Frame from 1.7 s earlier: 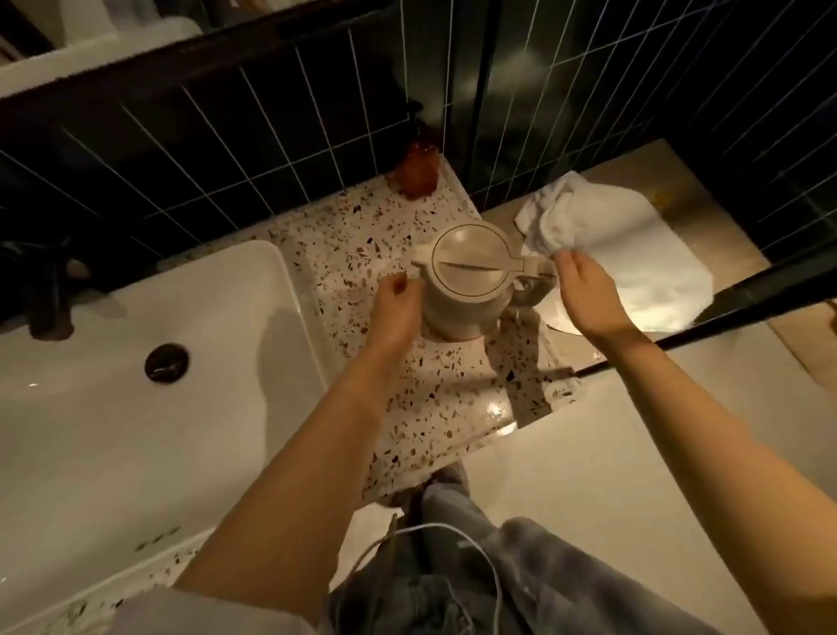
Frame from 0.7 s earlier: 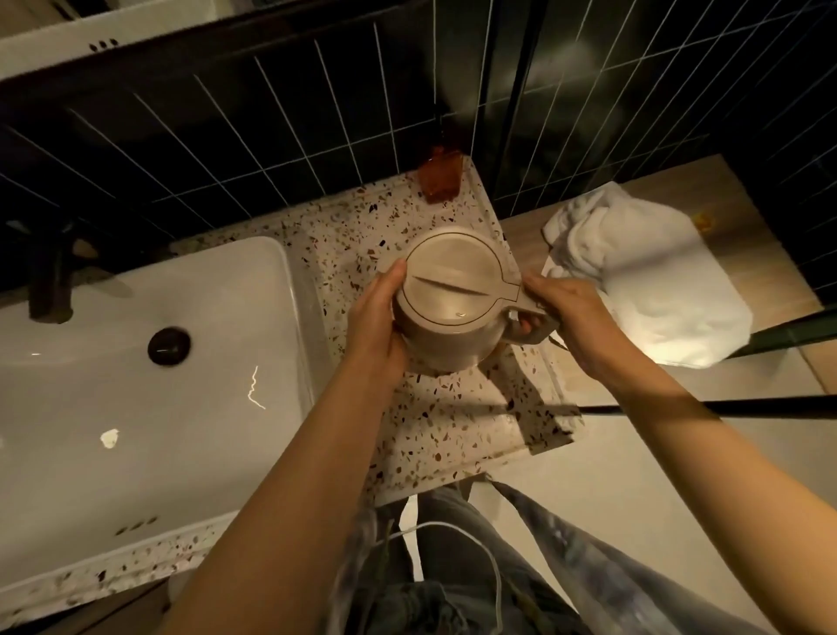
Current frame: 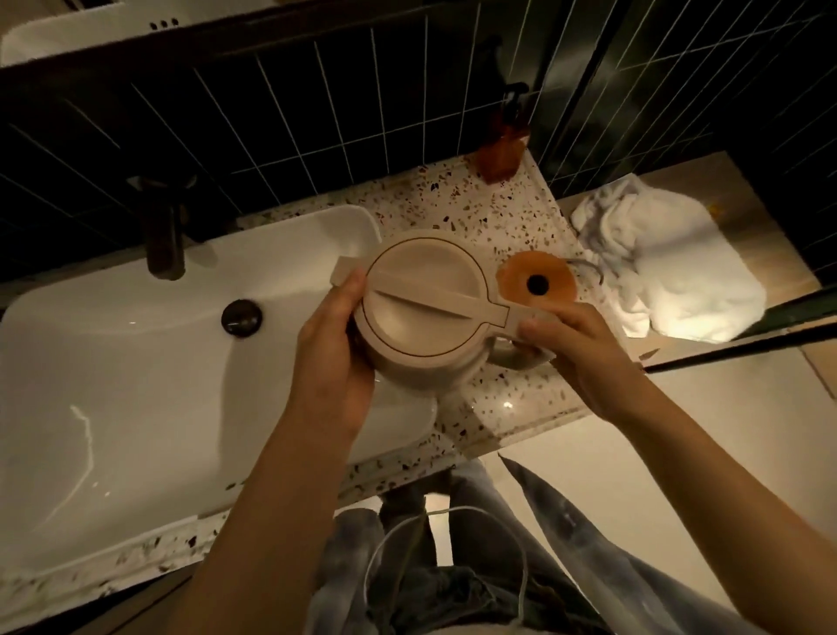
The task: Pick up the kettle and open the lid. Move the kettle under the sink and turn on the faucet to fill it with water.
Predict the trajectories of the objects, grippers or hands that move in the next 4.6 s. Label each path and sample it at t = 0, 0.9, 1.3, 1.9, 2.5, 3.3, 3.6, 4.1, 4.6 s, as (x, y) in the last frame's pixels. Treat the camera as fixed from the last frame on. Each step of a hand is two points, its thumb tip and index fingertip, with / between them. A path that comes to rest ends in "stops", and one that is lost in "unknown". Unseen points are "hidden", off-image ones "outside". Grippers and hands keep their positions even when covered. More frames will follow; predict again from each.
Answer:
beige electric kettle with hinged lid: (426, 312) (409, 390) (408, 390) (402, 392) (396, 397) (403, 390) (402, 380) (329, 362) (224, 360)
left hand: (363, 275)/(381, 265) (350, 357)/(366, 343) (350, 357)/(366, 342) (349, 357)/(364, 357) (440, 356)/(439, 301) (338, 343)/(318, 306) (343, 350)/(370, 343) (266, 338)/(289, 332) (149, 307)/(188, 316)
right hand: (521, 316)/(518, 352) (497, 400)/(474, 399) (500, 408)/(494, 433) (502, 403)/(504, 439) (495, 396)/(492, 434) (493, 399)/(490, 431) (493, 381)/(502, 423) (409, 328)/(435, 364) (281, 301)/(290, 325)

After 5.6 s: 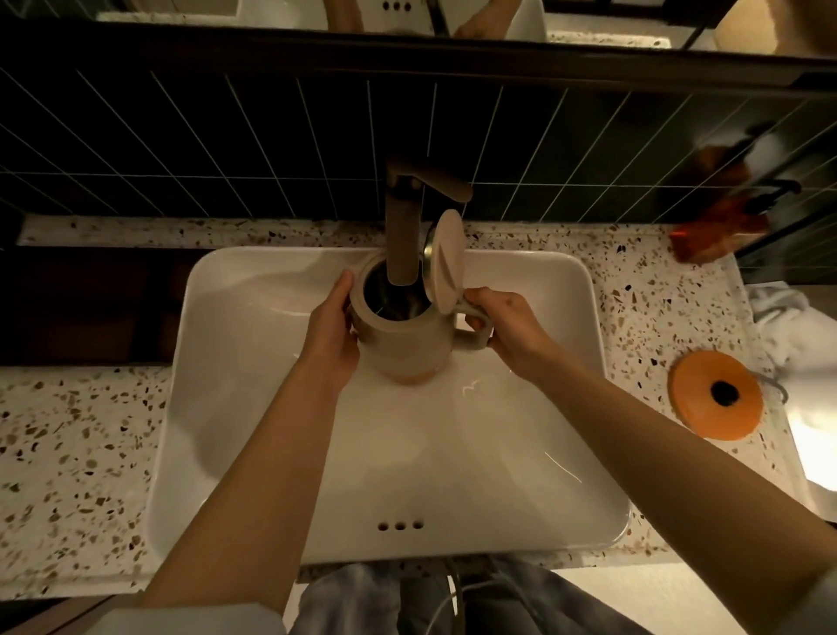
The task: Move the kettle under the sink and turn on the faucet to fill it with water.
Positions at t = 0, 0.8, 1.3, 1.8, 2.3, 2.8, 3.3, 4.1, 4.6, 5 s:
left hand: (352, 272)/(375, 274) (384, 197)/(391, 170) (449, 201)/(458, 170) (405, 190)/(386, 139) (355, 289)/(364, 292) stops
right hand: (465, 292)/(459, 310) (466, 314)/(446, 327) (466, 308)/(458, 331) (467, 306)/(461, 331) (464, 303)/(445, 326) (461, 300)/(450, 331) stops

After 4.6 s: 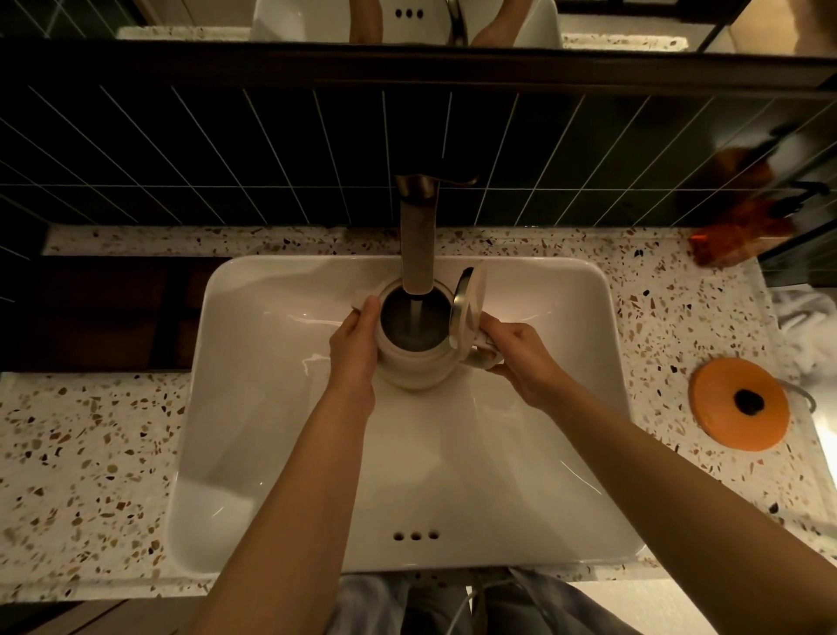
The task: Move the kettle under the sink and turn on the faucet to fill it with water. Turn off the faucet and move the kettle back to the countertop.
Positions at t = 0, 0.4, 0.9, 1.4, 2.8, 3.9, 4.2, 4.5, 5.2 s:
beige electric kettle with hinged lid: (418, 331) (418, 332) (419, 332) (418, 333) (418, 330) (420, 331) (422, 344) (421, 363) (694, 541)
left hand: (377, 297)/(382, 301) (376, 298)/(380, 301) (377, 298)/(380, 302) (375, 300)/(380, 303) (448, 210)/(449, 162) (374, 303)/(387, 301) (384, 325)/(388, 316) (378, 351)/(381, 338) (643, 512)/(609, 456)
right hand: (476, 313)/(461, 343) (476, 311)/(464, 344) (473, 310)/(467, 345) (474, 313)/(463, 342) (475, 308)/(468, 341) (478, 310)/(469, 337) (482, 323)/(479, 367) (493, 354)/(493, 406) outside/(811, 611)

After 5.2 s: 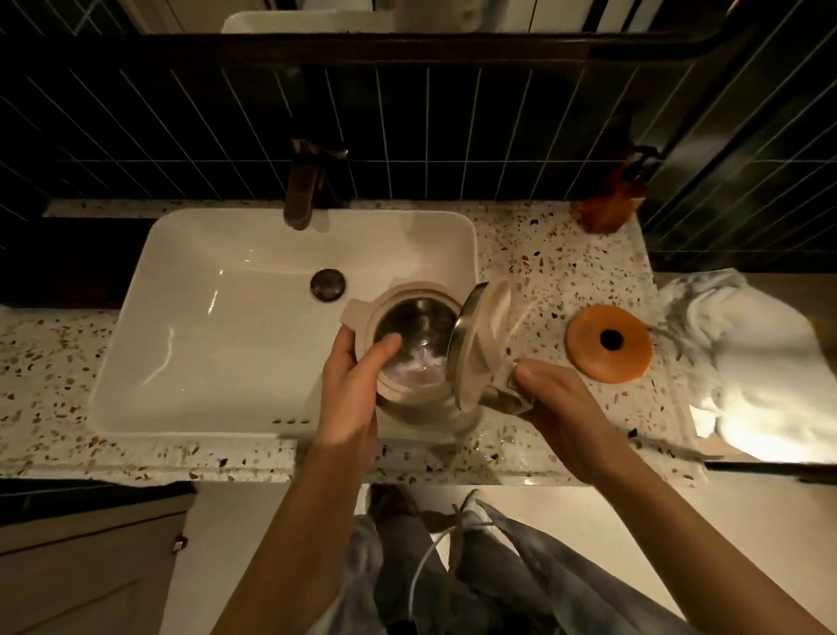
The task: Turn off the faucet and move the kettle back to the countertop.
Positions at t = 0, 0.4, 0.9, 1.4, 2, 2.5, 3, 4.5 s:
beige electric kettle with hinged lid: (421, 354) (475, 385) (492, 388) (484, 381) (500, 397) (493, 397) (524, 397) (663, 320)
left hand: (397, 341)/(388, 311) (447, 368)/(436, 338) (491, 333)/(463, 288) (607, 383)/(627, 338) (481, 388)/(491, 331) (465, 380)/(438, 333) (497, 393)/(470, 325) (661, 307)/(607, 275)
right hand: (514, 366)/(507, 407) (574, 399)/(557, 439) (581, 398)/(557, 437) (569, 399)/(548, 429) (573, 404)/(560, 442) (587, 402)/(554, 431) (620, 415)/(599, 435) (726, 328)/(721, 317)

